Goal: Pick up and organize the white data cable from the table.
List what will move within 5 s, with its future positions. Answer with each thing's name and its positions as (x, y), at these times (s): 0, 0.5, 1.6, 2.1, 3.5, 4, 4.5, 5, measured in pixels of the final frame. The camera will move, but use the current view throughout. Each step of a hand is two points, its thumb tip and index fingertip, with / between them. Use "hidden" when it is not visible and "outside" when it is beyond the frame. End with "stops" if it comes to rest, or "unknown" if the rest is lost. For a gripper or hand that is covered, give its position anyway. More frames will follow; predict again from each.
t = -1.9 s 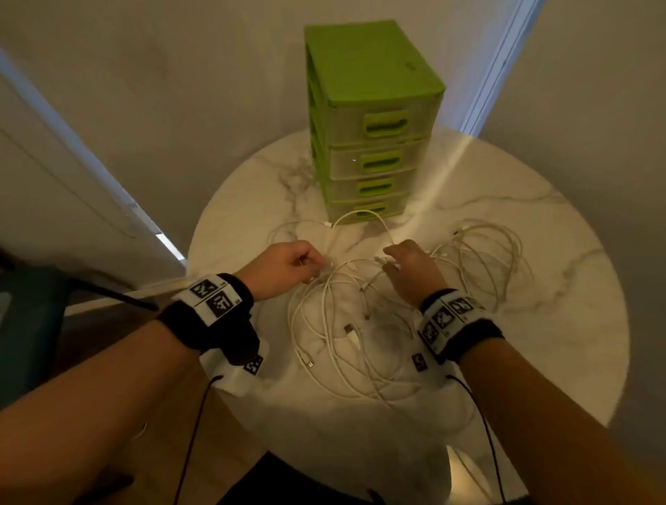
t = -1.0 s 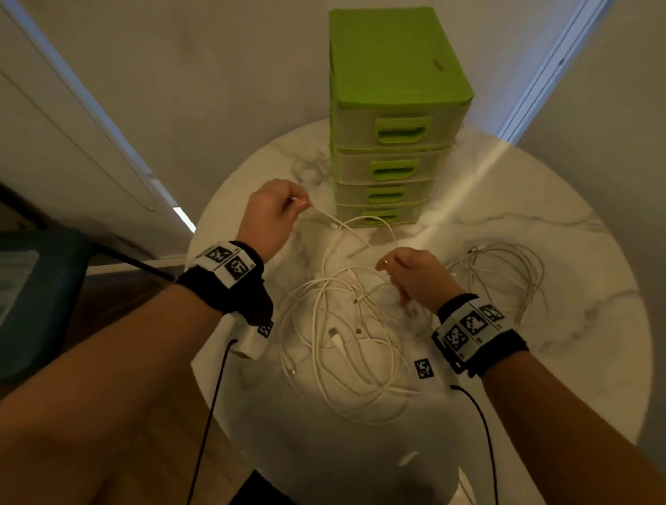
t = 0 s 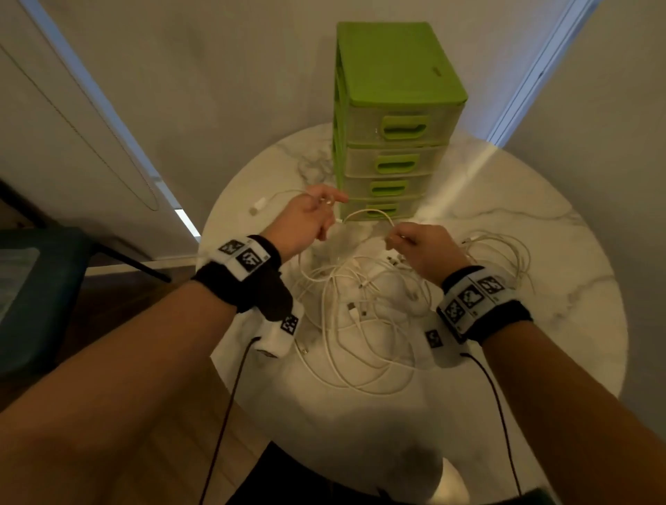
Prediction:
white data cable: (359, 211) (381, 222) (427, 265) (407, 241) (497, 349) (533, 449) (533, 414) (571, 414)
left hand: (331, 198)/(346, 201) (348, 214)/(355, 227) (421, 259)/(416, 252) (333, 227)/(332, 220) (468, 311)/(478, 327) (602, 400)/(595, 429) (572, 379)/(601, 410) (549, 373)/(572, 406)
right hand: (389, 235)/(387, 245) (421, 232)/(421, 245) (419, 256)/(433, 279) (482, 230)/(474, 248) (551, 352)/(537, 366) outside/(653, 375) (537, 430)/(526, 427) (563, 420)/(557, 441)

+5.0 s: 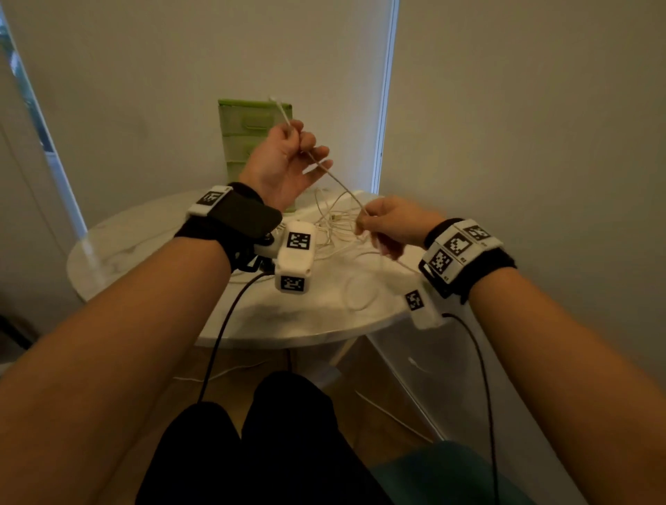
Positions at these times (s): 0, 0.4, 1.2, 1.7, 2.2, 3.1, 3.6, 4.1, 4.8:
white data cable: (335, 179) (321, 206) (254, 227) (271, 228) (256, 235) (261, 201) (268, 213) (284, 215) (289, 229)
left hand: (297, 132)/(302, 130) (303, 166)/(313, 163) (241, 191)/(252, 204) (265, 201)/(269, 191) (239, 213)/(254, 203) (246, 176)/(250, 173) (243, 159)/(258, 174) (264, 140)/(258, 164) (313, 181)/(305, 195)
right hand: (356, 220)/(356, 235) (399, 234)/(408, 238) (302, 229)/(300, 229) (295, 232)/(300, 238) (317, 208)/(305, 208) (289, 207)/(288, 222) (284, 225)/(275, 230) (303, 219)/(306, 231) (317, 173)/(318, 184)

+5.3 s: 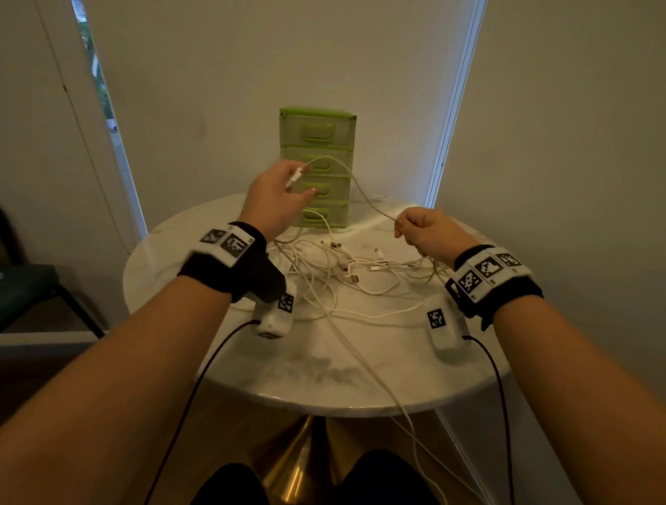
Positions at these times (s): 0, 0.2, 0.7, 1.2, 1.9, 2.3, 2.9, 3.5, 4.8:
white data cable: (323, 302) (330, 288) (333, 299) (331, 300) (321, 295) (306, 282) (316, 291) (327, 278) (308, 281)
thin white data cable: (364, 196) (369, 189) (365, 232) (359, 224) (342, 212) (339, 198) (362, 206) (366, 195) (326, 200)
left hand: (320, 185)/(314, 174) (356, 191)/(337, 180) (307, 170)/(316, 199) (289, 169)/(304, 194) (279, 156)/(287, 171) (262, 149)/(266, 161) (336, 235)/(322, 205) (338, 209)/(339, 223) (275, 161)/(287, 166)
right hand: (396, 218)/(396, 237) (391, 215)/(389, 232) (390, 251)/(387, 230) (391, 204)/(384, 195) (375, 211)/(366, 209) (387, 226)/(387, 220) (373, 218)/(369, 234) (356, 211)/(356, 209) (361, 196)/(374, 187)

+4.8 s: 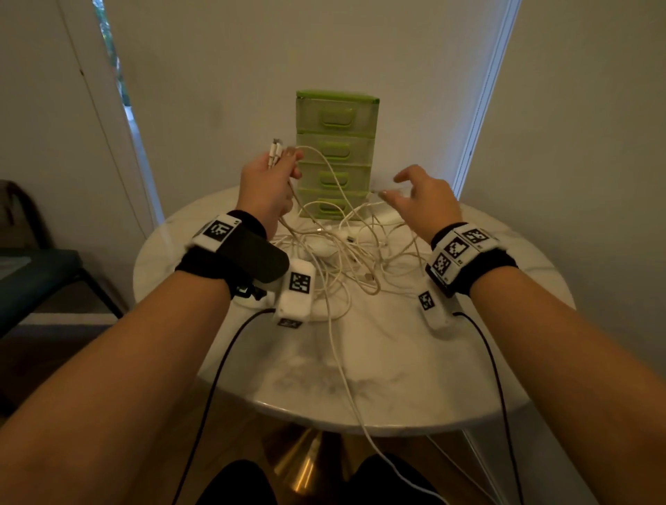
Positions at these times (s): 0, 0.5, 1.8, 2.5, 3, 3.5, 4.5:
white data cable: (323, 281) (309, 295) (327, 287) (362, 280) (403, 339) (406, 309) (402, 296)
thin white data cable: (343, 193) (332, 174) (340, 180) (413, 232) hidden hidden hidden
left hand: (289, 150)/(302, 155) (252, 133)/(264, 140) (293, 123)/(299, 130) (404, 185)/(396, 197) (435, 102)/(431, 176) (372, 123)/(393, 189) (388, 224)/(411, 235)
right hand: (383, 189)/(397, 179) (396, 239)/(395, 247) (361, 234)/(363, 237) (391, 150)/(389, 166) (438, 220)/(422, 213) (395, 259)/(364, 291) (386, 242)/(380, 251)

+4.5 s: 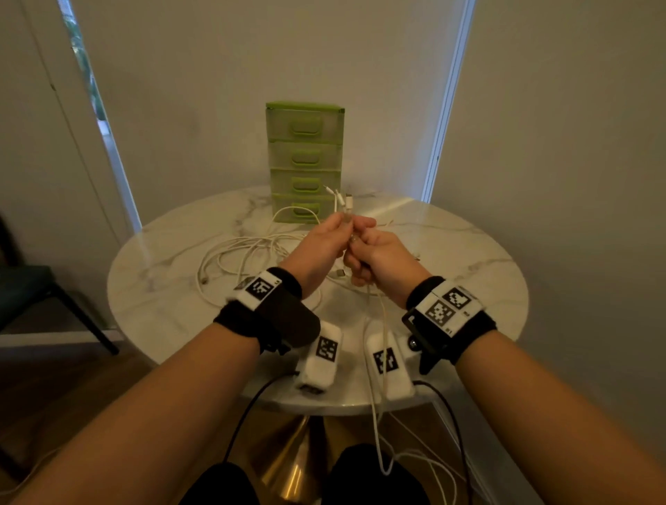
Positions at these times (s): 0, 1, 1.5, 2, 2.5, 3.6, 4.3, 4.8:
white data cable: (364, 286) (334, 311) (336, 299) (351, 290) (316, 305) (322, 275) (325, 271) (325, 251)
thick white data cable: hidden (391, 282) (375, 220) (335, 149) (383, 171) (384, 323) (356, 306) (381, 326)
left hand: (349, 221)/(369, 230) (299, 223)/(313, 228) (299, 212)/(308, 223) (340, 199)/(313, 193) (255, 208)/(247, 215) (326, 198)/(329, 178) (303, 157)/(292, 152) (314, 148)/(313, 146)
right hand: (347, 237)/(341, 245) (404, 267)/(405, 255) (393, 186)/(393, 196) (386, 137)/(378, 117) (537, 190)/(534, 176) (333, 192)/(330, 197) (356, 238)/(346, 244) (374, 256)/(365, 249)

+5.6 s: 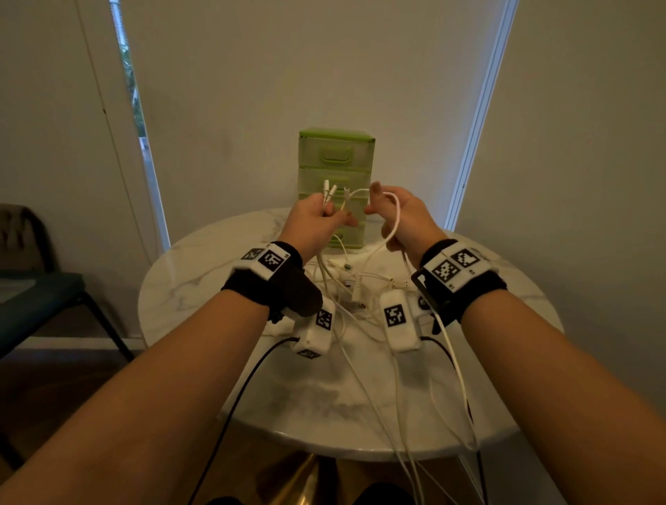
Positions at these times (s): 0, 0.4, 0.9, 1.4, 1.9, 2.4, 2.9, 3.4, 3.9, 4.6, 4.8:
white data cable: (335, 292) (330, 299) (337, 302) (342, 302) (365, 288) (411, 309) (451, 289) (475, 322) (488, 296) (525, 252) (462, 284)
thick white data cable: (395, 229) (381, 247) (389, 236) (399, 234) (394, 295) hidden hidden hidden hidden hidden hidden
left hand: (347, 211)/(329, 212) (345, 229)/(332, 222) (336, 224)/(330, 221) (347, 193)/(342, 209) (354, 173)/(371, 188) (402, 176)/(412, 197) (400, 170)/(415, 191) (461, 197)/(475, 222) (453, 187)/(470, 210) (445, 151)/(465, 176) (397, 171)/(411, 196)
right hand: (371, 182)/(366, 192) (350, 216)/(351, 238) (351, 224)/(376, 185) (396, 177)/(382, 186) (365, 237)/(367, 255) (480, 295)/(459, 288) (445, 344)/(446, 348) (436, 288)/(450, 295) (490, 306)/(511, 339) (590, 245)/(602, 270) (488, 315)/(513, 333)

